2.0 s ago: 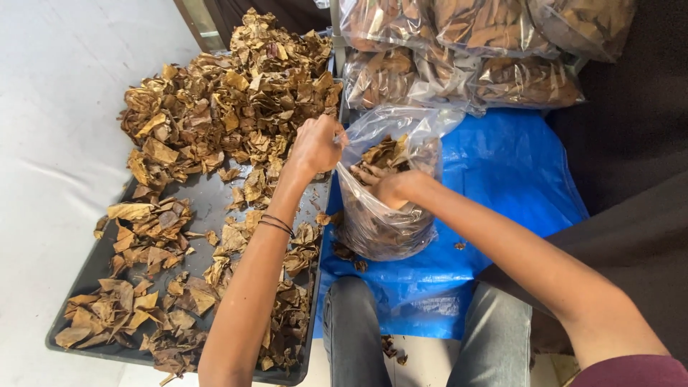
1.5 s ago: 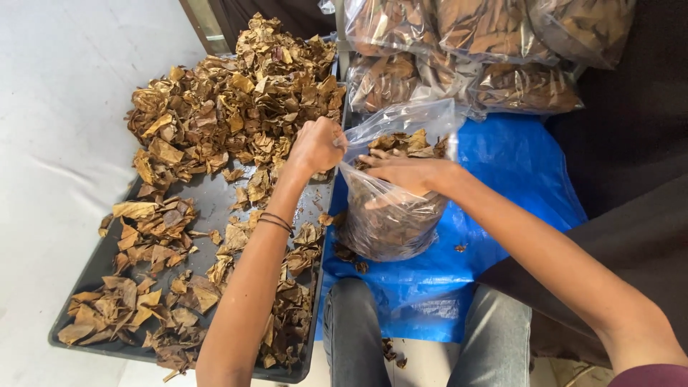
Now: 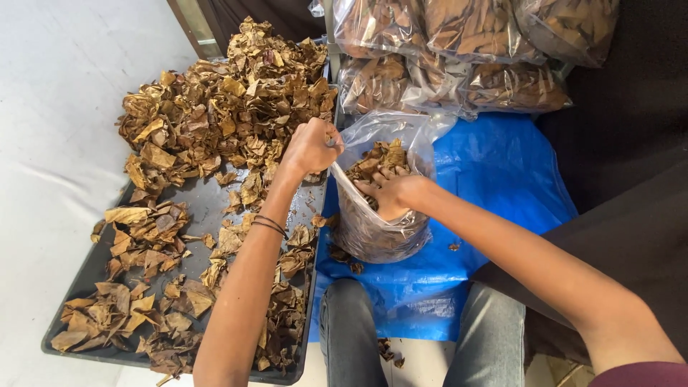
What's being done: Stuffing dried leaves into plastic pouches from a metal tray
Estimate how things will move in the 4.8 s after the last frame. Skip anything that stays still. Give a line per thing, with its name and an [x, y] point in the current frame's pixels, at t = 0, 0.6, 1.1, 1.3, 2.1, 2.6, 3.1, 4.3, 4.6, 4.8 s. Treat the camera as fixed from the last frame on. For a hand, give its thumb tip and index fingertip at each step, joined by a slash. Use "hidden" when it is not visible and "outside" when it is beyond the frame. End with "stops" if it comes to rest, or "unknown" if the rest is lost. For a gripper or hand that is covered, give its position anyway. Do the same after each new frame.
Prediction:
clear plastic bag filled with dried leaves: [383, 196] [383, 194] [387, 190] [388, 192] [384, 193] [383, 196] [383, 200] [386, 210] [385, 215] [384, 217]
left hand: [339, 146]/[339, 145] [330, 145]/[330, 138] [319, 152]/[329, 156] [322, 183]/[318, 170] [316, 163]/[309, 162] [316, 155]/[315, 142] [324, 152]/[329, 145] [324, 160]/[329, 174] [336, 171]/[334, 161] [332, 178]/[338, 171]
right hand: [364, 224]/[363, 186] [371, 159]/[368, 152] [465, 151]/[464, 144] [476, 163]/[472, 149] [471, 168]/[471, 97] [449, 151]/[460, 155] [442, 158]/[445, 128] [454, 145]/[465, 146] [448, 152]/[465, 142] [436, 159]/[453, 148]

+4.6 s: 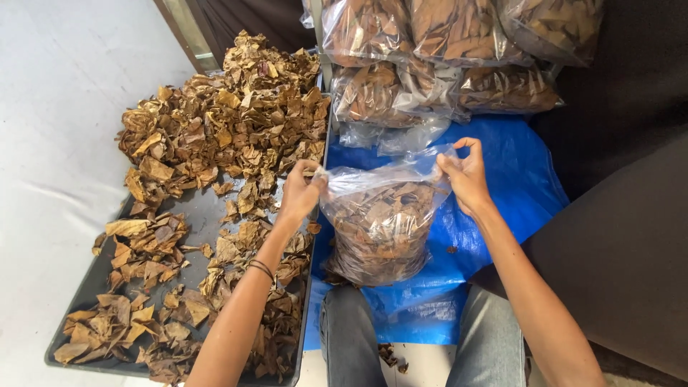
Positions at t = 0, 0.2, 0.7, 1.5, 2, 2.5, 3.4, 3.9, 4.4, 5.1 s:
clear plastic bag filled with dried leaves: [381, 220] [380, 222] [380, 222] [382, 225] [379, 225] [380, 226] [513, 191] [522, 203] [521, 209] [519, 202]
left hand: [330, 179]/[328, 169] [327, 186]/[333, 179] [343, 175]/[332, 152] [379, 239]/[367, 179] [354, 254]/[353, 178] [365, 232]/[354, 175] [499, 151]/[473, 127] [517, 155]/[490, 151] [515, 153]/[481, 159] [486, 146]/[471, 161]
right hand: [439, 155]/[456, 143] [429, 162]/[445, 150] [416, 183]/[415, 168] [419, 201]/[416, 159] [405, 238]/[408, 177] [403, 199]/[420, 176] [532, 125]/[534, 119] [547, 143]/[547, 151] [550, 149]/[554, 165] [498, 172]/[528, 145]

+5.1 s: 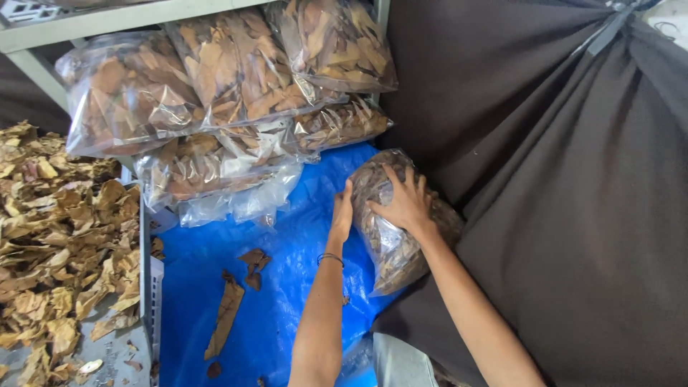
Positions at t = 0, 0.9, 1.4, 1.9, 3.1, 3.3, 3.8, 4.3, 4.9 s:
clear plastic bag filled with dried leaves: [400, 221] [392, 215] [393, 215] [386, 223] [394, 217] stops
empty clear plastic pouch: hidden hidden hidden hidden hidden hidden [274, 233] [280, 251] [285, 300]
empty clear plastic pouch: [264, 199] [264, 199] [264, 199] [264, 199] [261, 213] [266, 216] [266, 227] [273, 239] [274, 280]
left hand: [348, 179]/[343, 190] [361, 188]/[338, 190] [360, 191]/[336, 192] [346, 193]/[321, 193] [282, 221]/[277, 209] [295, 228]/[291, 220] [252, 239]/[229, 245] [243, 267]/[256, 281] [245, 275]/[233, 268]
right hand: [368, 205]/[385, 168] [362, 195]/[378, 161] [369, 190]/[385, 157] [371, 189]/[390, 158] [276, 211]/[287, 191] [297, 214]/[294, 199] [316, 229]/[308, 214] [320, 272]/[319, 255] [334, 277]/[331, 280]

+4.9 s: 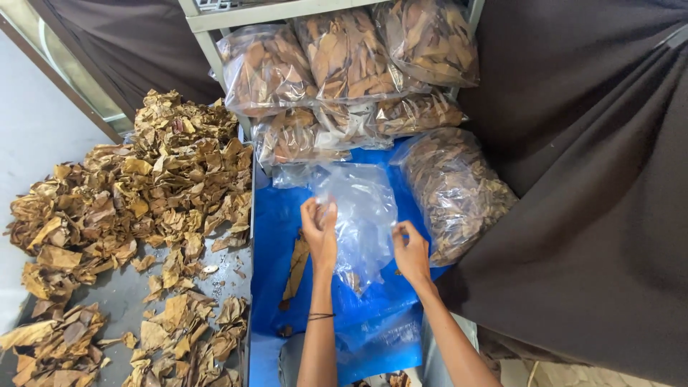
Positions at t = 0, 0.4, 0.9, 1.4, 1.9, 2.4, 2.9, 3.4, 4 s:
empty clear plastic pouch: [360, 228] [376, 211] [374, 205] [370, 213] [345, 244] [330, 261] stops
empty clear plastic pouch: [353, 213] [351, 215] [330, 202] [311, 207] [289, 193] [371, 219] [356, 218] [353, 202] [351, 197]
left hand: [333, 204]/[322, 201] [391, 272]/[373, 237] [299, 250]/[304, 243] [263, 242]/[273, 230] [277, 221]/[281, 218] [405, 310]/[397, 261] [339, 229]/[318, 226] [331, 208]/[321, 194] [326, 197]/[318, 189]
right hand: [396, 228]/[392, 232] [413, 219]/[411, 216] [392, 240]/[390, 239] [388, 264]/[391, 263] [385, 282]/[381, 279] [390, 218]/[396, 209] [379, 216]/[390, 198] [380, 197]/[386, 186] [372, 174]/[375, 182]

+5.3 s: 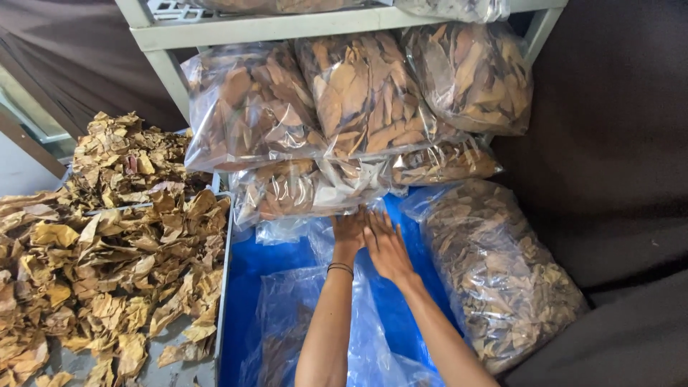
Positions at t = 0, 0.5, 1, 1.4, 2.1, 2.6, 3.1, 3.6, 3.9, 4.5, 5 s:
empty clear plastic pouch: [323, 333] [323, 333] [323, 333] [313, 350] outside [360, 365] [377, 386] [380, 383] outside outside outside
empty clear plastic pouch: [342, 234] [343, 235] [334, 240] [369, 247] stops
left hand: [367, 221]/[367, 201] [364, 224]/[360, 220] [318, 291]/[316, 272] [266, 334]/[234, 326] outside/[358, 355] [302, 308]/[309, 300] [330, 344]/[320, 305] [328, 317]/[336, 305] [322, 317]/[317, 311] [349, 329]/[358, 327] [356, 325]/[358, 330]
right hand: [365, 228]/[369, 212] [363, 227]/[362, 211] [352, 220]/[354, 205] [326, 306]/[321, 291] [356, 294]/[345, 291] [375, 282]/[371, 278] [405, 290]/[390, 283] [394, 285]/[386, 299] [401, 290]/[421, 325] [392, 315]/[387, 317] [383, 314]/[376, 315]

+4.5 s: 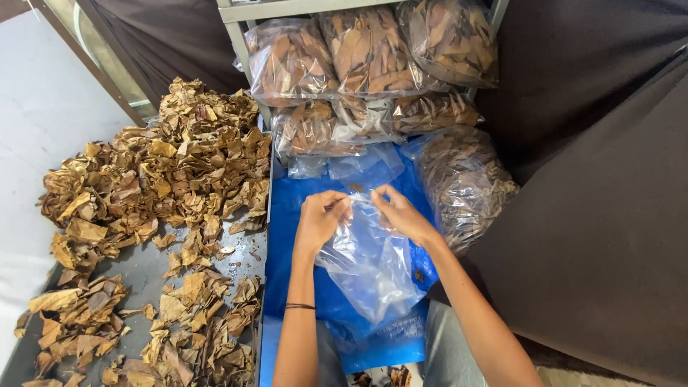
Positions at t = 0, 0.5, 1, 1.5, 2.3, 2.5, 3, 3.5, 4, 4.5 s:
empty clear plastic pouch: [367, 260] [371, 264] [365, 250] [367, 258] [364, 205] [364, 205] [361, 222] [366, 235] [373, 228] [372, 233]
left hand: [347, 203]/[353, 203] [351, 200]/[353, 207] [341, 209]/[346, 210] [345, 205]/[353, 201] [357, 204]/[315, 194] [327, 214]/[325, 218] [321, 208]/[325, 204] [335, 209]/[336, 214] [353, 225]/[345, 199] [343, 238]/[333, 216]
right hand: [373, 192]/[372, 201] [371, 203]/[367, 206] [368, 203]/[374, 189] [380, 199]/[377, 202] [398, 174]/[389, 177] [405, 181]/[399, 183] [412, 217]/[405, 219] [368, 236]/[379, 198] [379, 208]/[368, 203] [388, 214]/[377, 208]

